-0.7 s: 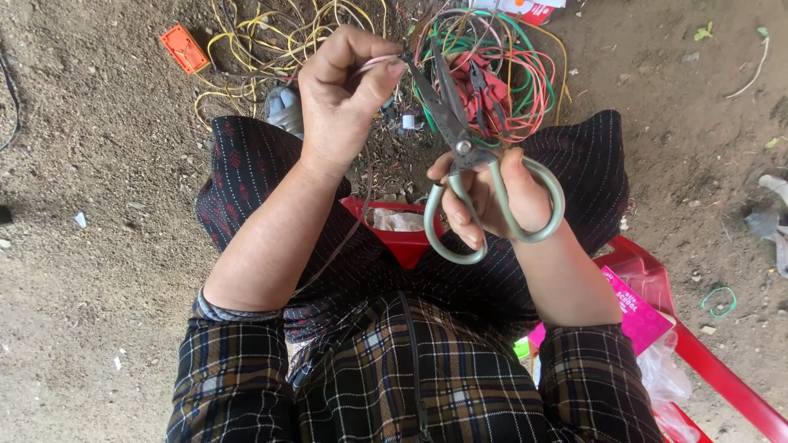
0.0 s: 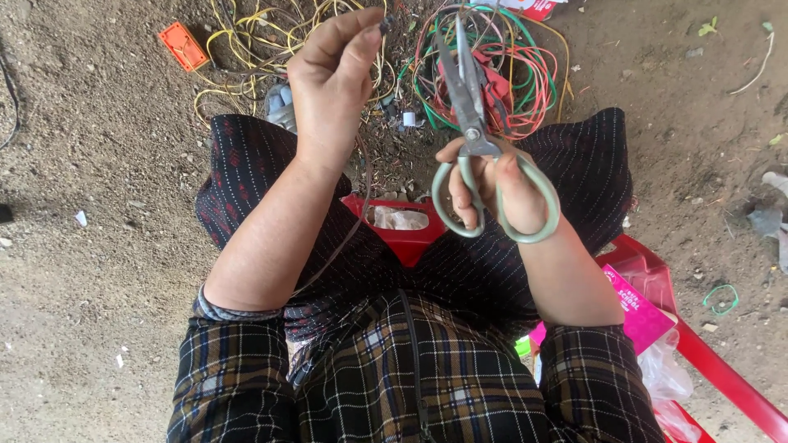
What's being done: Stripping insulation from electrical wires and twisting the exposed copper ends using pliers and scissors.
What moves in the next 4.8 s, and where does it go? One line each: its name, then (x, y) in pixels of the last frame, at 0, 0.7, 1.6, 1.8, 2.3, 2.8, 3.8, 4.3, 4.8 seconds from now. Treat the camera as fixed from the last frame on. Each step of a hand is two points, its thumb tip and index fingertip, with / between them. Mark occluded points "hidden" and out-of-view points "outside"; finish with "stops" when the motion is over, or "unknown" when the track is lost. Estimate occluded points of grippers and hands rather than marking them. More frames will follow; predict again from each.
large scissors with pale green handles: (477, 143) (455, 151) (458, 151) (456, 156) (447, 159) (456, 159) (451, 153) stops
spliced brown and pale pink wire: (380, 27) (380, 35) (393, 44) (385, 41) (375, 61) (378, 60) (383, 48) (390, 45) (394, 41)
left hand: (374, 37)/(383, 26) (369, 35)/(375, 63) (390, 47)/(388, 56) (380, 45)/(372, 61) (367, 55)/(364, 67) (369, 62)/(366, 61) (374, 55)/(364, 63) (378, 58)/(388, 69) (388, 56)/(378, 74)
right hand: (505, 159)/(439, 159) (480, 167)/(425, 168) (481, 169)/(429, 168) (483, 174)/(428, 174) (471, 174)/(425, 179) (488, 169)/(431, 182) (483, 165)/(424, 178) (481, 170)/(420, 181) (490, 162)/(420, 175)

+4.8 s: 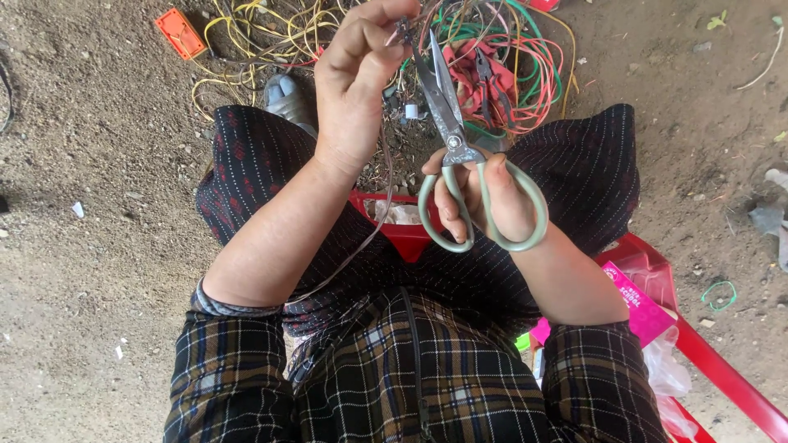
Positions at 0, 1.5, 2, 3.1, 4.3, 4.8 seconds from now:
large scissors with pale green handles: (457, 149) (458, 154) (459, 152) (452, 153) (555, 15) hidden
spliced brown and pale pink wire: (401, 32) (404, 42) (406, 41) (413, 41) (360, 0) (273, 155)
left hand: (395, 48)/(384, 67) (399, 52)/(392, 69) (398, 51)/(392, 68) (402, 24)/(406, 55) outside (197, 74)/(208, 50)
right hand: (499, 161)/(425, 171) (502, 161)/(423, 183) (500, 160)/(425, 182) (483, 167)/(420, 174) (575, 5)/outside unknown

